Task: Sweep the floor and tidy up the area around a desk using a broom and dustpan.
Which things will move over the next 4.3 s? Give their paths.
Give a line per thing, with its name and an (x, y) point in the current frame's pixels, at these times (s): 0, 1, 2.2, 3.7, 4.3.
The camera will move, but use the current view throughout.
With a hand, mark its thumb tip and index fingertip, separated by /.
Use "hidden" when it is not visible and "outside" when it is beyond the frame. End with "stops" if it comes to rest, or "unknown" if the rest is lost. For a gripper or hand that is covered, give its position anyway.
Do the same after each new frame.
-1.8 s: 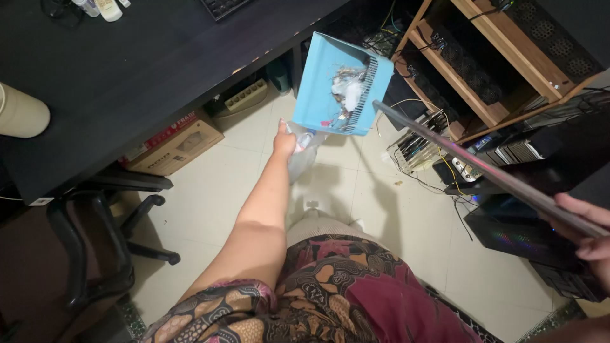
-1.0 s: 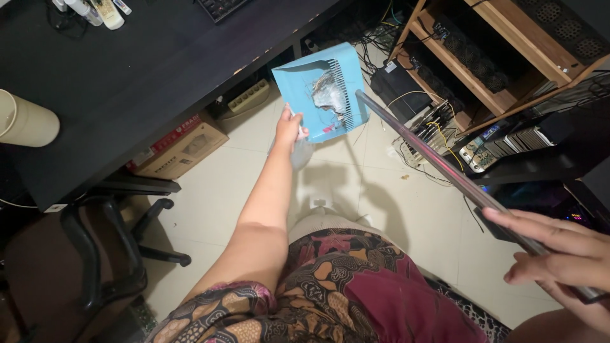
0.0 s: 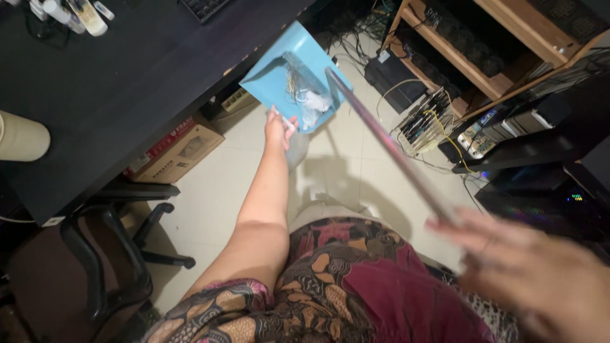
blue long-handled dustpan: (297, 78) (308, 75) (361, 101) (302, 74) (294, 85)
clear plastic trash bag: (297, 148) (325, 153) (287, 146) (321, 155) (334, 151)
left hand: (279, 114)/(274, 105) (327, 88)/(330, 95) (302, 135)/(298, 117) (315, 74)/(336, 84) (339, 98)/(340, 109)
right hand: (477, 272)/(466, 276) (457, 262)/(426, 249) (546, 237)/(538, 238) (448, 337)/(425, 313) (496, 327)/(439, 238)

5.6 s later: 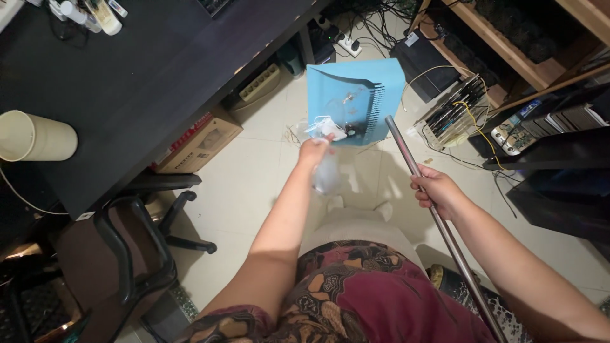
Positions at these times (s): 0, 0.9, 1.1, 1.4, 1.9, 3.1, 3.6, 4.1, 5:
blue long-handled dustpan: (356, 101) (327, 68) (330, 64) (337, 54) (343, 58) (401, 74) (400, 144) (383, 172) (377, 172)
clear plastic trash bag: (324, 170) (306, 150) (309, 146) (313, 143) (316, 145) (323, 134) (316, 151) (309, 157) (330, 140)
left hand: (332, 137)/(331, 148) (323, 125)/(286, 105) (323, 122)/(288, 99) (328, 122)/(294, 97) (334, 122)/(301, 96) (328, 131)/(305, 106) (306, 134)/(299, 123) (298, 149)/(294, 144) (311, 136)/(309, 125)
right hand: (412, 178)/(406, 169) (407, 182)/(412, 154) (407, 185)/(414, 155) (412, 183)/(421, 152) (414, 191)/(421, 162) (438, 192)/(429, 195) (421, 208)/(424, 209) (417, 185)/(412, 190) (372, 137)/(373, 129)

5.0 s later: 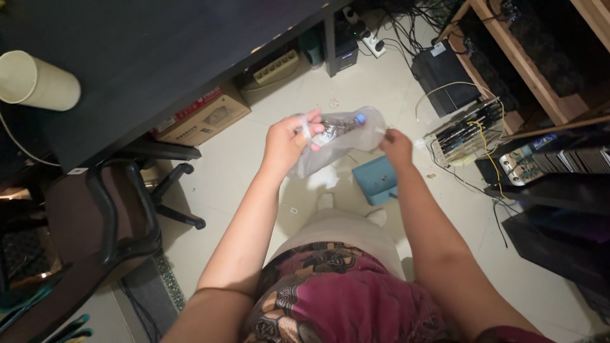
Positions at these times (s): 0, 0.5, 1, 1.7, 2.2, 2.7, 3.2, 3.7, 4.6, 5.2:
clear plastic trash bag: (338, 136) (336, 135) (339, 131) (313, 146) (295, 153) (281, 162) (288, 145) (284, 151) (255, 183) (212, 280)
left hand: (320, 129)/(320, 116) (335, 138)/(334, 121) (332, 134)/(332, 114) (269, 139)/(278, 127) (254, 159)/(257, 147) (274, 163)/(268, 158) (281, 164)/(278, 161) (280, 166)/(275, 165) (230, 188)/(236, 178) (152, 330)/(159, 308)
right hand: (382, 140)/(384, 132) (327, 137)/(330, 134) (372, 120)/(359, 107) (356, 109)/(352, 109) (327, 138)/(321, 132) (343, 149)/(339, 145) (340, 157)/(343, 156) (335, 156)/(335, 150) (262, 175)/(250, 178) (209, 210)/(210, 212)

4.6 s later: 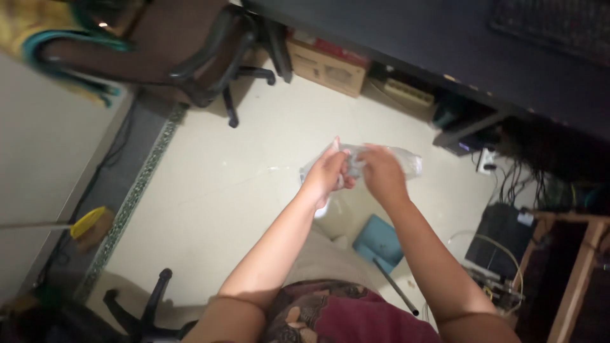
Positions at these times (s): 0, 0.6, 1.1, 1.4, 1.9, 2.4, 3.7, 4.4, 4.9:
clear plastic trash bag: (357, 167) (258, 189) (176, 150) (138, 82) outside (166, 15) outside hidden hidden
left hand: (345, 152)/(348, 147) (201, 176)/(214, 165) (125, 136)/(131, 119) (86, 56)/(85, 34) outside (146, 31)/(152, 36) outside outside outside
right hand: (370, 168)/(360, 160) (306, 144)/(301, 145) (212, 91)/(207, 96) (160, 16)/(154, 17) outside outside outside outside outside

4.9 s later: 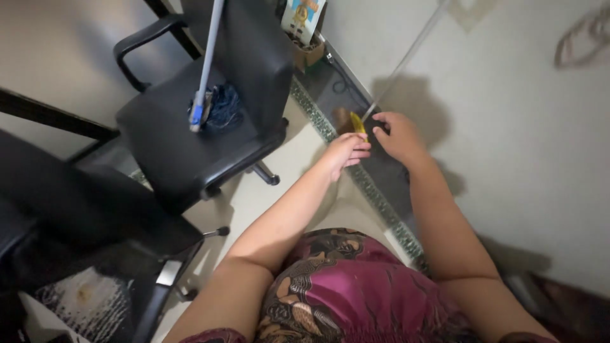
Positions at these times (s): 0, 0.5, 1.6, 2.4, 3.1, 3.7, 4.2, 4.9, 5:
yellow-headed broom: (360, 120) (360, 120) (281, 71) (333, 108) (354, 137) (312, 148) (324, 204) (357, 208) (332, 249)
left hand: (359, 138)/(367, 135) (353, 30)/(355, 26) (304, 1)/outside outside (314, 77)/(318, 70) (267, 205)/(270, 194) (293, 245)/(295, 234) (284, 315)/(288, 302) (288, 322)/(292, 309)
right hand: (376, 127)/(377, 115) (434, 22)/(425, 18) (321, 67)/(320, 66) (373, 105)/(373, 102) (386, 199)/(390, 186) (362, 211)/(358, 199) (384, 290)/(373, 273) (396, 324)/(399, 319) outside

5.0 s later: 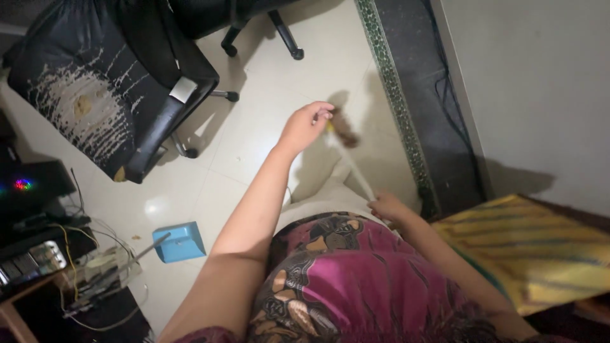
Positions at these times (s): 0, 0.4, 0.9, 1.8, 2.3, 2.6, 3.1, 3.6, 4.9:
yellow-headed broom: (339, 135) (377, 124) (320, 212) (260, 159) (334, 74) (367, 27) outside outside outside
black office chair with smooth seat: (243, 14) (243, 14) (243, 14) (243, 14) (243, 14) outside outside outside outside
left hand: (324, 116)/(330, 106) (302, 163)/(311, 155) (328, 193)/(336, 187) (263, 135)/(271, 124) (287, 0)/outside outside outside outside outside
right hand: (372, 202)/(374, 200) (379, 231)/(385, 219) (348, 287)/(347, 276) (326, 197)/(314, 188) outside outside outside outside outside

